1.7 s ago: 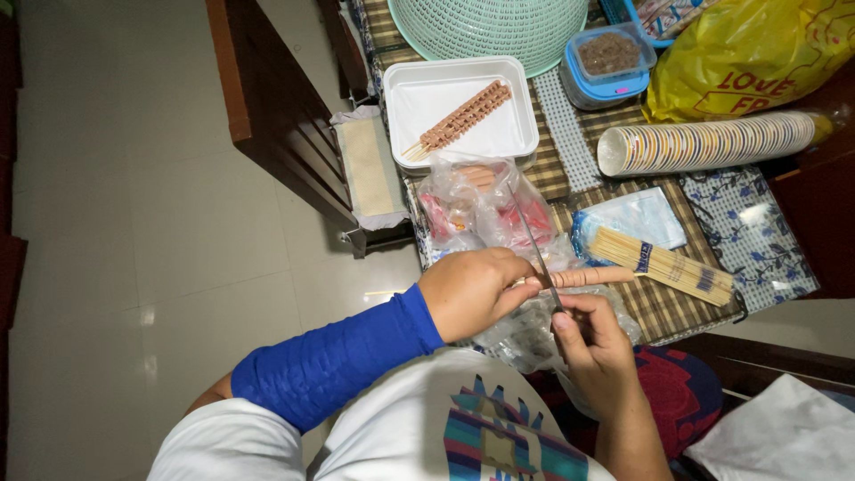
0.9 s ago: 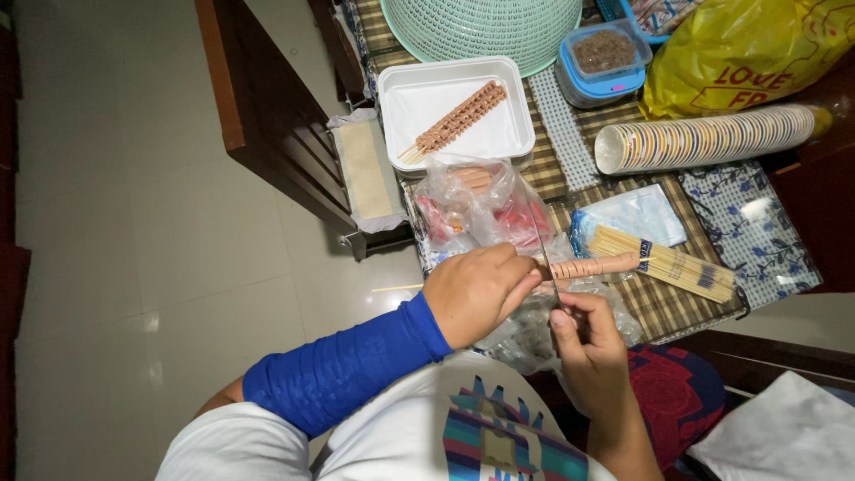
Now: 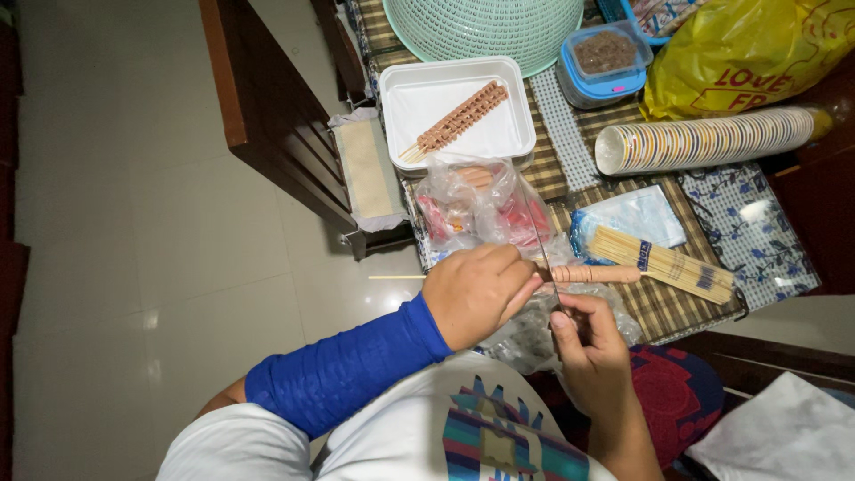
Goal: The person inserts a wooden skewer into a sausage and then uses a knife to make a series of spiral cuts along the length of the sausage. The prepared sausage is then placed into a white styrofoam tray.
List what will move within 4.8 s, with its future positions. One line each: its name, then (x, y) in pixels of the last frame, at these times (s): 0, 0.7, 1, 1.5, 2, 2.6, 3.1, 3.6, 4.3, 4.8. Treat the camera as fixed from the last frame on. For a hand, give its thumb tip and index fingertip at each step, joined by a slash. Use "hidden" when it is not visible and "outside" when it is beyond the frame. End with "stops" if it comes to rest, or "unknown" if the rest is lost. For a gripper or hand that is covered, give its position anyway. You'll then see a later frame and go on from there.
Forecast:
sausage on a wooden skewer: (585, 274) (570, 269) (583, 275) (591, 280) (589, 257) (593, 270) (595, 279) (590, 275) stops
large black-handled knife: (550, 277) (661, 277) (732, 255) (736, 242) (539, 278) (539, 277) (541, 280) (548, 283) stops
left hand: (540, 286)/(521, 280) (527, 287)/(518, 267) (534, 292)/(526, 273) (534, 298)/(539, 303) (524, 286)/(528, 280) (531, 291)/(543, 281) (535, 297)/(527, 284) (537, 295)/(516, 283) (531, 290)/(524, 278) (536, 289)/(528, 279)
right hand: (555, 322)/(558, 303) (610, 298)/(624, 282) (665, 269)/(653, 274) (669, 246)/(660, 254) (574, 336)/(574, 316) (573, 331)/(573, 311) (570, 331)/(568, 312) (563, 328)/(563, 307) (559, 327)/(557, 308) (557, 327)/(555, 307)

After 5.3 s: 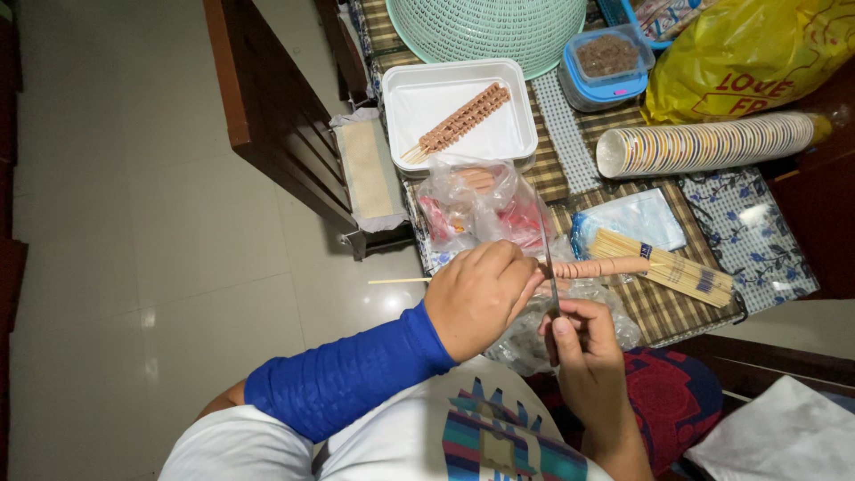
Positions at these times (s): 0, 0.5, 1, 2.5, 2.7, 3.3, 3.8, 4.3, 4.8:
large black-handled knife: (550, 278) (549, 277) (747, 286) (565, 289) (562, 288) (553, 288) stops
left hand: (539, 282)/(524, 274) (525, 292)/(530, 278) (543, 295)/(541, 273) (529, 301)/(546, 305) (531, 299)/(541, 300) (528, 277)/(524, 295) (528, 273)/(524, 296) (537, 287)/(525, 282) (533, 285)/(520, 275)
right hand: (558, 324)/(558, 305) (558, 321)/(554, 309) (685, 282)/(673, 283) (586, 326)/(572, 315) (580, 326)/(567, 317) (568, 321)/(562, 307) (566, 317)/(558, 307) (567, 323)/(558, 311) (566, 324)/(554, 318)

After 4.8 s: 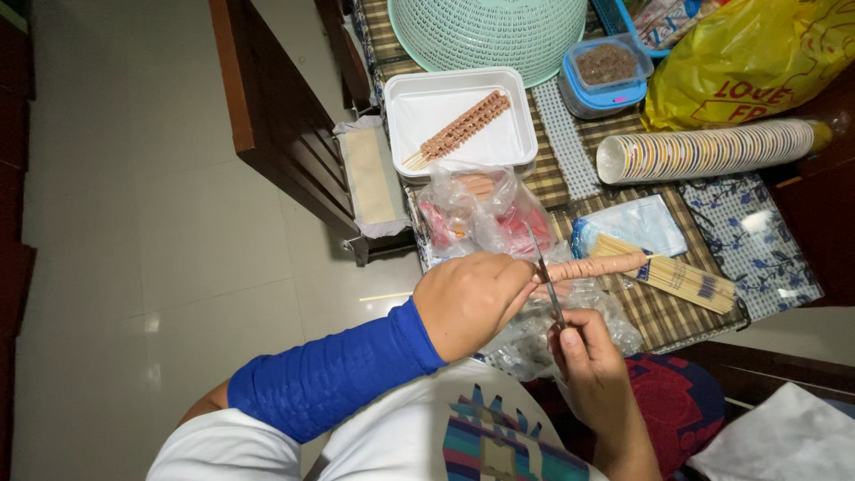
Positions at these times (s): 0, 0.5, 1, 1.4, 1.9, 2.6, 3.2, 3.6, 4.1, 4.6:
sausage on a wooden skewer: (590, 267) (592, 259) (592, 273) (593, 272) (594, 266) (590, 261) (592, 255) (587, 255) (571, 244) (570, 241)
left hand: (533, 291)/(521, 281) (539, 281)/(515, 281) (528, 298)/(534, 280) (541, 292)/(521, 287) (540, 288)/(528, 281) (528, 284)/(518, 282) (533, 277)/(527, 268) (529, 282)/(524, 271) (510, 275)/(515, 258) (514, 267)/(511, 262)
right hand: (566, 331)/(554, 324) (567, 332)/(555, 322) (567, 331)/(554, 318) (566, 328)/(553, 316) (562, 324)/(549, 310) (556, 310)/(553, 286) (554, 313)/(550, 287) (552, 311)/(548, 288) (553, 307)/(541, 291) (549, 315)/(543, 293)

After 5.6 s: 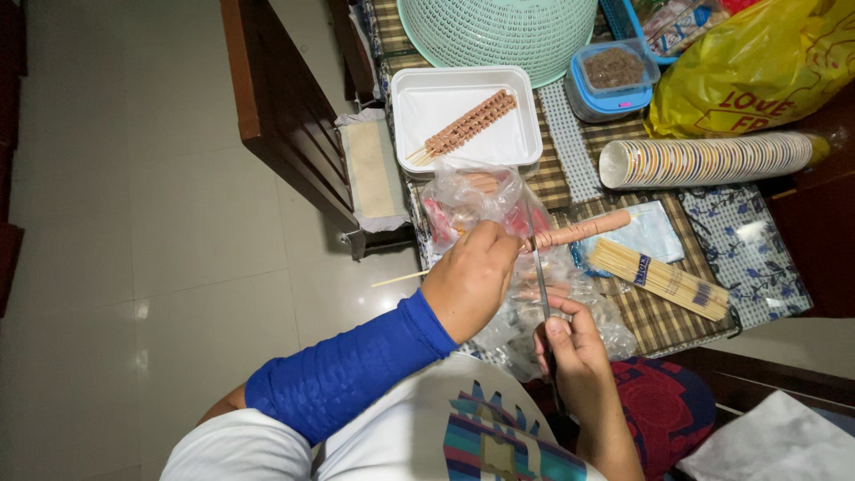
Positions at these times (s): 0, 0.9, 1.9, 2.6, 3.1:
sausage on a wooden skewer: (577, 231) (585, 238) (592, 246) (593, 244) (569, 222)
left hand: (508, 261)/(516, 248) (517, 262)/(516, 253) (525, 269)/(522, 263) (521, 266)/(521, 258) (503, 246)/(507, 238)
right hand: (550, 322)/(544, 302) (546, 329)/(548, 307) (558, 326)/(552, 309) (556, 331)/(551, 313) (552, 342)/(544, 328)

